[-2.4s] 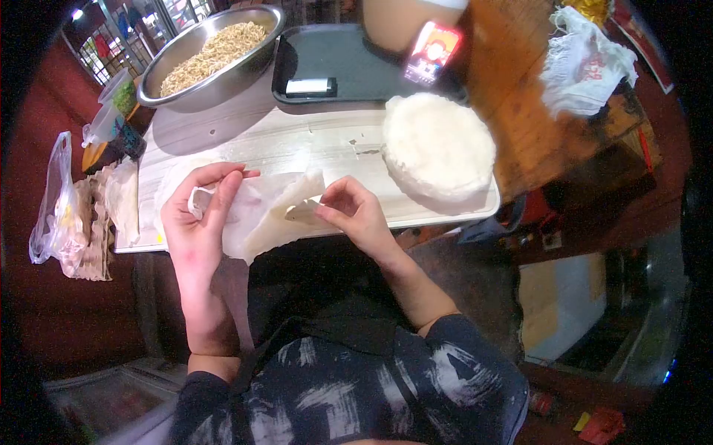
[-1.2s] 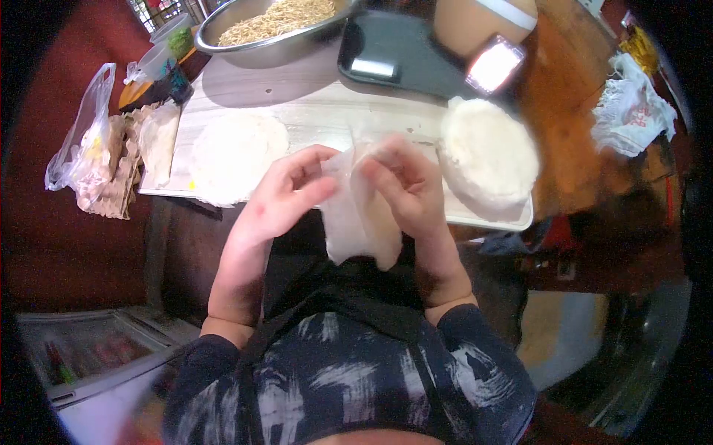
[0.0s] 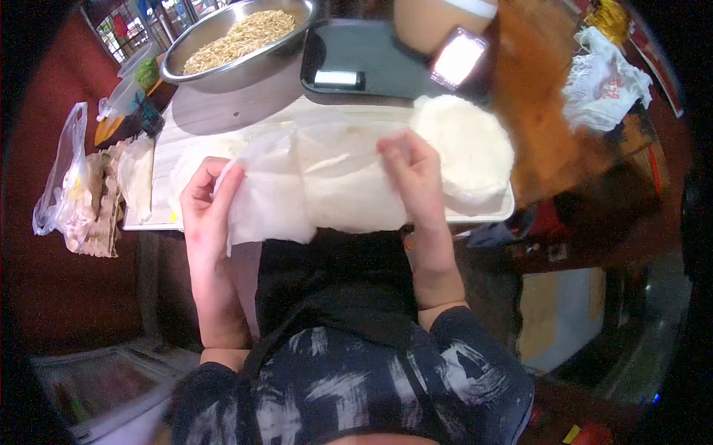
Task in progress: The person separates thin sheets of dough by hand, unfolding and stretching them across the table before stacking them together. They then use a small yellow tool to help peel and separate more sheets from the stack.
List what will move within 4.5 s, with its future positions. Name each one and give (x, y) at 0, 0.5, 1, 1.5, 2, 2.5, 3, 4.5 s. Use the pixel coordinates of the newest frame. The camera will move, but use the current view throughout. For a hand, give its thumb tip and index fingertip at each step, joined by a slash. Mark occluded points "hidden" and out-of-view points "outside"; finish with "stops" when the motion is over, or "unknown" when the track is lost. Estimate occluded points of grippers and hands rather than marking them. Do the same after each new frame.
thin round dough sheet: (351, 180) (327, 220) (328, 223) (328, 223) (327, 216) (348, 220) (365, 222) (368, 211)
thin round dough sheet: (271, 189) (282, 219) (285, 216) (282, 220) (275, 217) (302, 225) (327, 234) (283, 218)
left hand: (238, 163)/(239, 171) (259, 193)/(256, 199) (262, 202)/(257, 210) (258, 201)/(255, 207) (243, 189)/(241, 196) (281, 204)/(281, 182) (321, 214)/(322, 176) (260, 191)/(260, 192)
right hand: (380, 144)/(377, 148) (323, 195)/(322, 165) (326, 193)/(320, 155) (335, 223)/(326, 189) (331, 215)/(324, 196) (333, 209)/(326, 201) (333, 232)/(328, 220) (386, 175)/(387, 174)

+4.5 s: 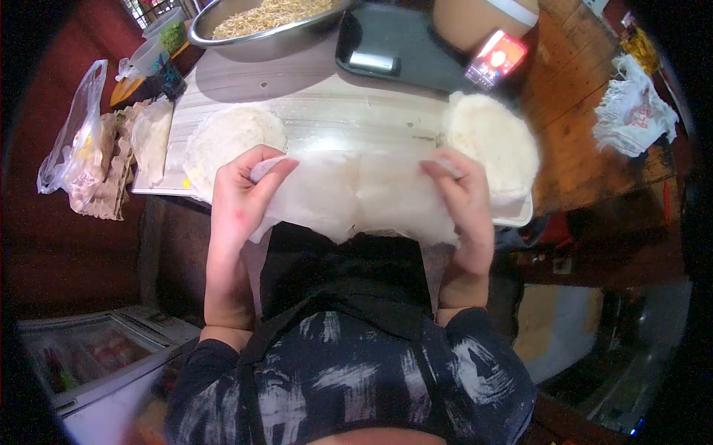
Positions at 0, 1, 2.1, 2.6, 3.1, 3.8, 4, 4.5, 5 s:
thin round dough sheet: (403, 198) (415, 169) (499, 138) (489, 143) (499, 149) hidden hidden hidden hidden
thin round dough sheet: (310, 195) (275, 168) (242, 169) (250, 172) (366, 199) (511, 133) (493, 143) (474, 151) (474, 151)
thin stack of dough sheets: (232, 145) (232, 145) (232, 145) (232, 145) (232, 145) (232, 145) (232, 145) (232, 145) (230, 175)
small yellow tool: (186, 182) (186, 182) (186, 182) (186, 182) (186, 182) (186, 182) (186, 182) (186, 182) (218, 179)
left hand: (290, 163)/(289, 164) (228, 139)/(235, 133) (209, 131)/(216, 125) (220, 131)/(226, 126) (381, 147)/(378, 148) (301, 129)/(303, 128) (252, 136)/(257, 133) (176, 167)/(168, 166) (243, 139)/(222, 129)
right hand: (421, 164)/(421, 163) (477, 141)/(466, 139) (540, 90)/(527, 89) (518, 120)/(521, 123) (389, 194)/(403, 116) (551, 96)/(542, 92) (528, 137)/(530, 131) (523, 132)/(534, 121) (407, 154)/(410, 138)

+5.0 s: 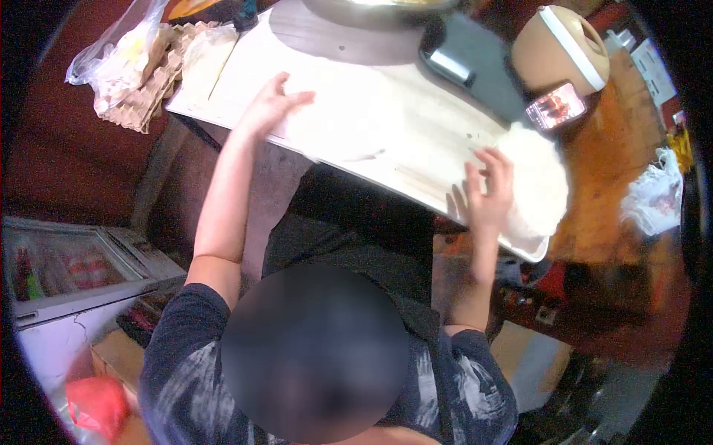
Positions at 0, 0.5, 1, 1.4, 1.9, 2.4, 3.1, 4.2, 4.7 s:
thin stack of dough sheets: (340, 113) (419, 155) (419, 157) (417, 155) (424, 154) (429, 160) (432, 163) (408, 158) (412, 159)
small yellow tool: (276, 121) (315, 130) (353, 141) (356, 142) (365, 154) (381, 174) hidden hidden hidden
left hand: (311, 91)/(288, 74) (368, 127)/(359, 121) (366, 155)/(360, 135) (371, 167)/(367, 138) (372, 165)/(376, 161) (384, 185)/(385, 184) (369, 177)/(366, 153) (383, 206)/(389, 195) (388, 201)/(391, 196)
right hand: (470, 162)/(476, 149) (400, 204)/(406, 184) (384, 197)/(390, 186) (387, 190)/(390, 183) (394, 189)/(400, 181) (392, 179)/(398, 176) (384, 199)/(387, 165) (398, 202)/(400, 190) (400, 199)/(403, 193)

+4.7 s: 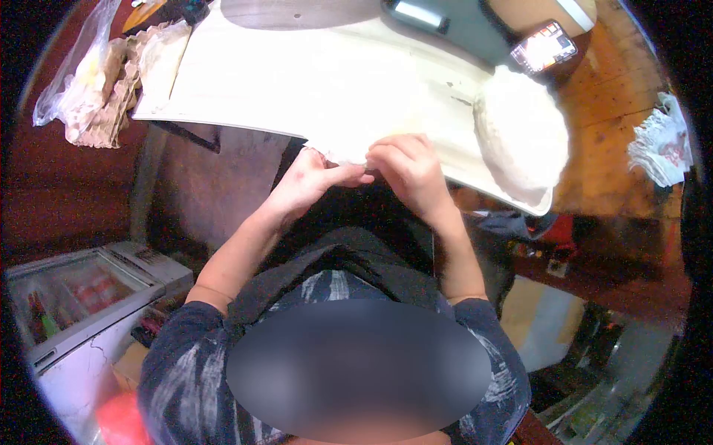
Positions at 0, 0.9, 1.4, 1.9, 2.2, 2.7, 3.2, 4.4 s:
thin stack of dough sheets: (371, 113) (371, 118) (370, 112) (370, 107) (371, 106) (370, 105) (370, 102) (416, 99)
small yellow tool: hidden (441, 137) (440, 136) (441, 136) (441, 135) (442, 135) (442, 134) (468, 130)
left hand: (363, 166)/(367, 160) (324, 139)/(339, 141) (329, 147)/(343, 142) (352, 149)/(358, 151) (351, 151)/(355, 154) (350, 149)/(353, 153) (348, 142)/(351, 148) (377, 142)/(396, 128)
right hand: (376, 162)/(378, 155) (384, 161)/(384, 151) (355, 161)/(358, 149) (368, 146)/(368, 144) (366, 144)/(370, 142) (368, 136)/(371, 132) (360, 143)/(368, 139) (395, 143)/(401, 137)

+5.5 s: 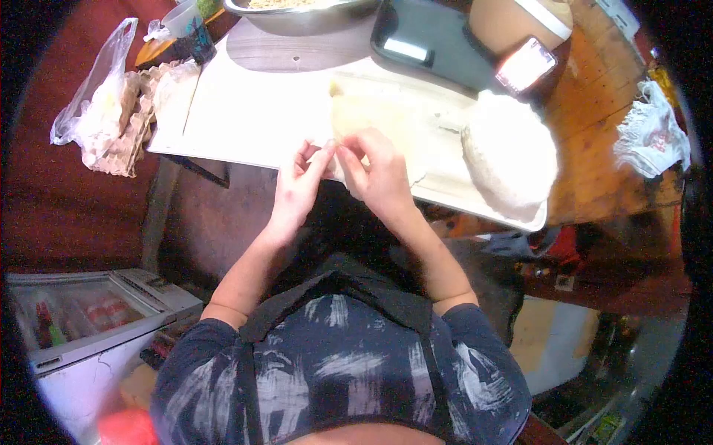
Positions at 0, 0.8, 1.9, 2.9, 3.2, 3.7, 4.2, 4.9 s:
thin stack of dough sheets: (377, 136) (370, 141) (375, 141) (371, 141) (351, 152) (351, 153) (346, 148) (335, 167)
round cream dough layer: hidden hidden hidden hidden (375, 112) (372, 109) (380, 109) (373, 149)
small yellow tool: (335, 89) (325, 100) (330, 98) (330, 99) (333, 105) (338, 115) (343, 124) (319, 133)
left hand: (330, 144)/(333, 138) (327, 151)/(314, 134) (331, 141)/(324, 120) (315, 139)/(306, 97) (314, 137)/(311, 96) (320, 138)/(319, 101) (308, 132)/(308, 96) (309, 137)/(318, 98)
right hand: (342, 147)/(349, 140) (346, 164)/(348, 156) (340, 152)/(345, 146) (338, 149)/(340, 144) (369, 118)/(370, 114) (346, 133)/(343, 126) (384, 116)/(384, 107) (376, 128)/(364, 113)

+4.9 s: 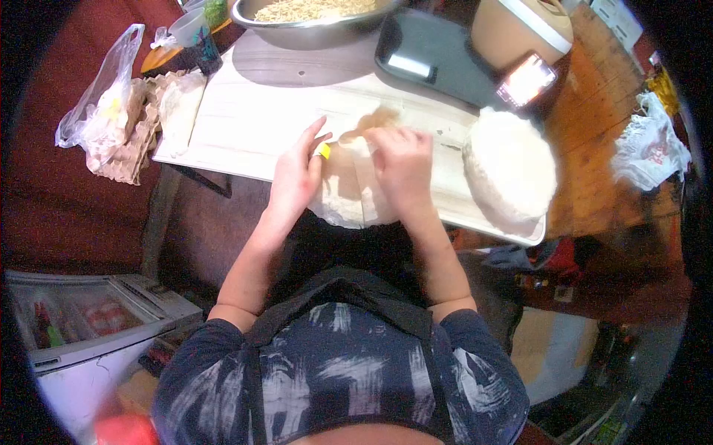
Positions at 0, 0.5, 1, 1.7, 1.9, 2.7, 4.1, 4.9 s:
thin stack of dough sheets: (340, 184) (336, 188) (328, 183) (319, 155) (315, 161) (312, 162) (290, 139) (283, 136)
round cream dough layer: (377, 167) (378, 172) (376, 176) (392, 150) (398, 149) (388, 150) (399, 155) (402, 159)
small yellow tool: (324, 150) (324, 157) hidden hidden hidden (261, 159) (248, 174) (231, 182)
left hand: (315, 154)/(324, 115) (312, 160)/(330, 130) (303, 147)/(301, 123) (285, 124)/(279, 145) (274, 120)/(271, 142) (294, 114)/(289, 105) (254, 98)/(258, 98) (230, 104)/(225, 108)
right hand: (380, 147)/(369, 132) (377, 133)/(379, 124) (378, 140)/(378, 131) (432, 112)/(426, 116) (444, 114)/(437, 120) (409, 138)/(422, 117) (427, 133)/(434, 141) (429, 141)/(438, 155)

